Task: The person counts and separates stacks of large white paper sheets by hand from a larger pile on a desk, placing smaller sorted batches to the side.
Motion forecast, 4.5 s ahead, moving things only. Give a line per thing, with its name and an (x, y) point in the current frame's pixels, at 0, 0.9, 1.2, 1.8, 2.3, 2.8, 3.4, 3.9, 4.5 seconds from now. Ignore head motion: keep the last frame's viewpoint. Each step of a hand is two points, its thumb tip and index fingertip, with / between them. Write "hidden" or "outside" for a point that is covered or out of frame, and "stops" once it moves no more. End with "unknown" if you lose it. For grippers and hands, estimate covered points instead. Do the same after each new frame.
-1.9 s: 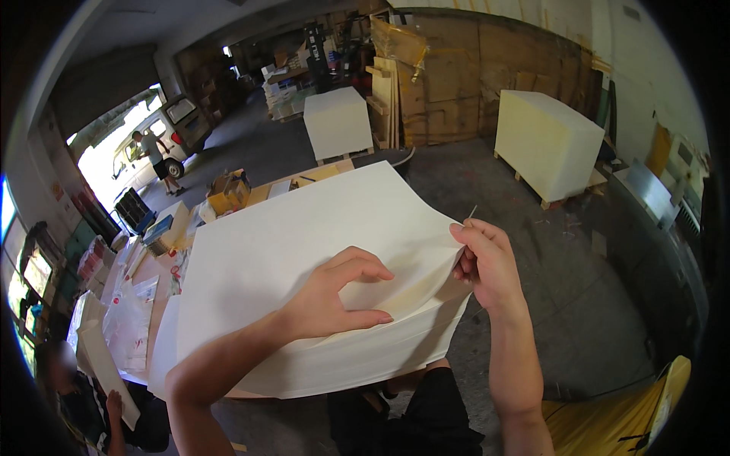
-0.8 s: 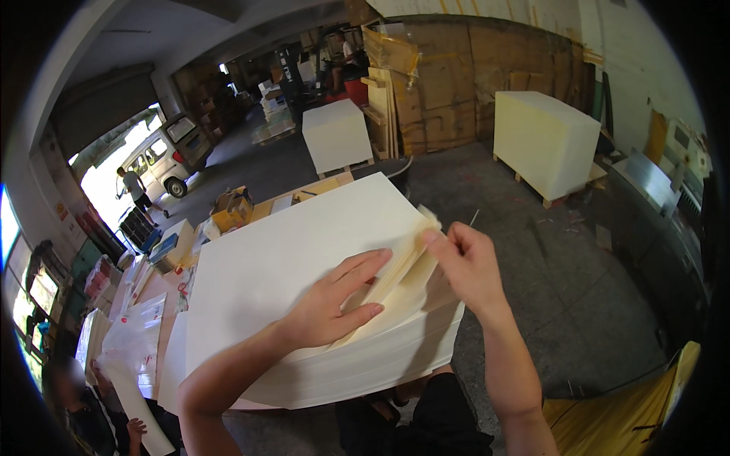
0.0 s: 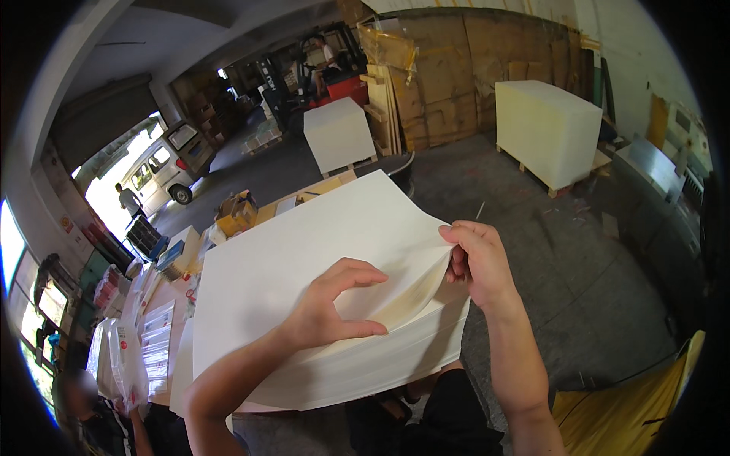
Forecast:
left hand: (382, 332)/(386, 280) (388, 328)/(391, 287) (383, 324)/(386, 281) (385, 326)/(392, 286) (375, 300)/(386, 266) (387, 328)/(388, 289) (376, 303)/(385, 272) (384, 322)/(390, 282) (395, 322)/(405, 285)
right hand: (443, 226)/(457, 253) (446, 220)/(453, 251) (466, 221)/(472, 254) (401, 333)/(392, 307) (446, 260)/(473, 274) (449, 227)/(457, 257) (441, 234)/(454, 263) (471, 231)/(475, 256) (411, 333)/(406, 308)

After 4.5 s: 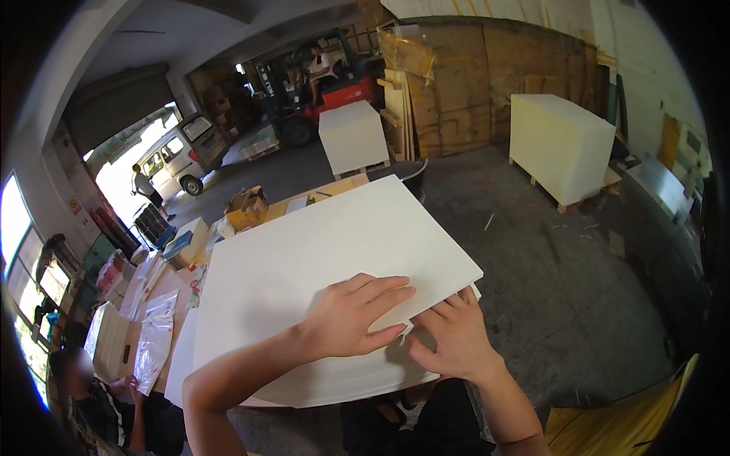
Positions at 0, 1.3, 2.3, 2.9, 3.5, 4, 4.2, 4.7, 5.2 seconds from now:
left hand: (400, 326)/(413, 289) (406, 331)/(413, 285) (398, 327)/(406, 283) (400, 325)/(411, 283) (397, 322)/(412, 283) (399, 322)/(418, 285) (406, 323)/(425, 277) (410, 310)/(423, 264) (394, 294)/(420, 281)
right hand: (414, 338)/(411, 313) (459, 240)/(472, 270) (456, 237)/(464, 268) (457, 234)/(465, 264) (457, 236)/(462, 263) (420, 335)/(409, 313) (431, 333)/(414, 312) (462, 304)/(461, 295) (446, 259)/(462, 280)

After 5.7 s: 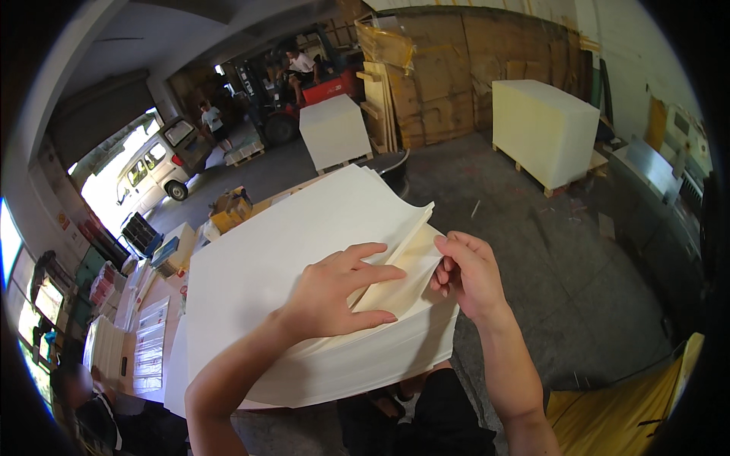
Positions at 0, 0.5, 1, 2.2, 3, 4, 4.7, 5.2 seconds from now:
bunch of large white paper sheets: (316, 262) (318, 263) (315, 264) (315, 264) (324, 261) (293, 273) (312, 260) (315, 261)
left hand: (391, 319)/(399, 276) (380, 292)/(404, 268) (385, 308)/(402, 272) (387, 314)/(400, 274) (393, 304)/(411, 257) (397, 300)/(424, 280) (395, 322)/(407, 273) (381, 290)/(411, 268)
right hand: (441, 233)/(452, 264) (437, 236)/(445, 266) (443, 233)/(450, 264) (445, 230)/(451, 256) (414, 317)/(407, 302) (459, 266)/(479, 282) (446, 236)/(455, 267) (436, 243)/(451, 272)

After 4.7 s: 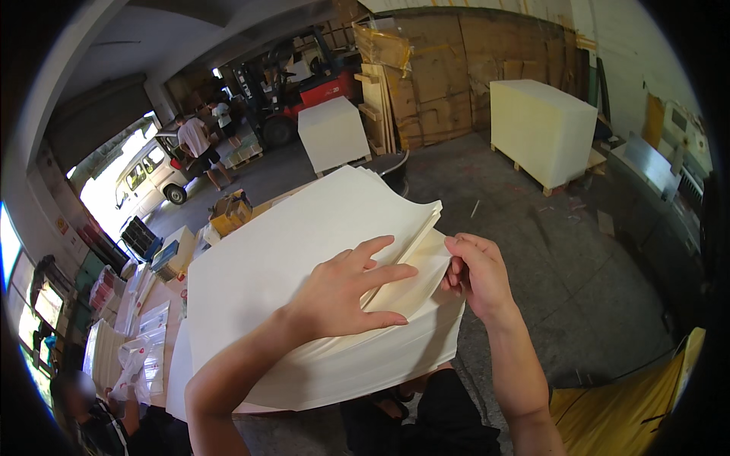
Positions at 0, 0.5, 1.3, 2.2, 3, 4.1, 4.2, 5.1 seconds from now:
bunch of large white paper sheets: (316, 263) (318, 264) (319, 264) (320, 265) (319, 265) (289, 273) (291, 274) (316, 263)
left hand: (400, 324)/(411, 274) (386, 291)/(415, 270) (386, 300)/(406, 273) (385, 291)/(410, 272) (398, 317)/(406, 275) (413, 300)/(421, 244) (412, 300)/(423, 244) (400, 318)/(412, 266)
right hand: (450, 236)/(459, 267) (439, 244)/(455, 272) (443, 238)/(455, 267) (447, 236)/(459, 265) (460, 237)/(469, 265) (465, 283)/(474, 281) (472, 281)/(490, 283) (445, 236)/(454, 265)

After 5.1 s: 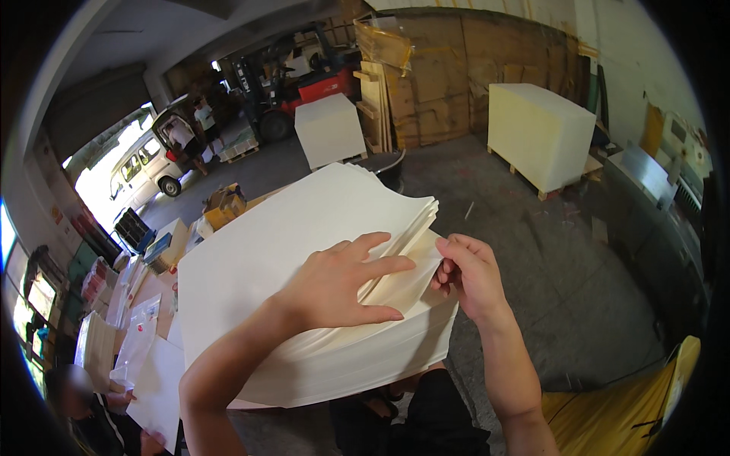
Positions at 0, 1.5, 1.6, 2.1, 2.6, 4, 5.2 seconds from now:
left hand: (394, 317)/(407, 265) (386, 299)/(404, 270) (394, 311)/(405, 272) (386, 295)/(404, 266) (393, 315)/(407, 270) (390, 286)/(418, 257) (386, 296)/(415, 262)
right hand: (441, 236)/(450, 266) (441, 236)/(447, 264) (443, 236)/(447, 263) (437, 244)/(444, 271) (459, 246)/(462, 266) (435, 260)/(454, 274) (450, 238)/(453, 268)

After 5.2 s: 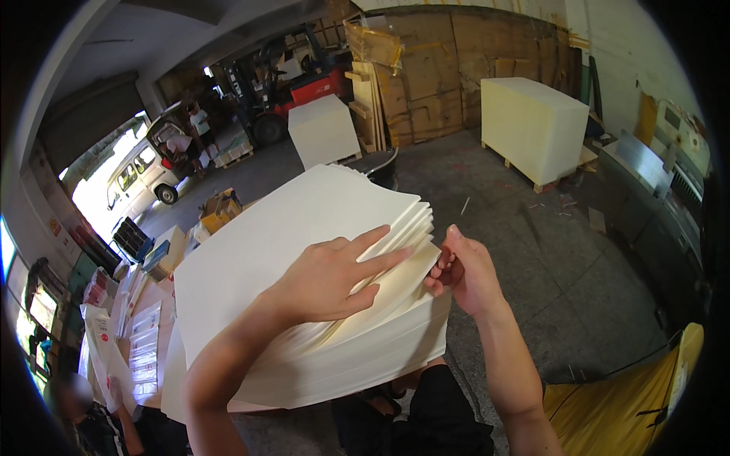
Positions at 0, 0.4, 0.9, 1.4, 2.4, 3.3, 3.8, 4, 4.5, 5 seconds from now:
left hand: (377, 293)/(404, 259) (389, 310)/(395, 273) (377, 293)/(398, 265) (387, 314)/(398, 268) (387, 316)/(397, 270) (383, 308)/(408, 262) (387, 299)/(401, 248) (384, 292)/(412, 252) (385, 309)/(396, 270) (387, 324)/(406, 267)
right hand: (438, 234)/(443, 264) (433, 237)/(442, 263) (422, 247)/(437, 271) (431, 238)/(438, 264) (437, 239)/(443, 262) (413, 320)/(402, 300) (446, 285)/(465, 290) (429, 271)/(451, 278) (428, 244)/(444, 270) (428, 241)/(442, 268)

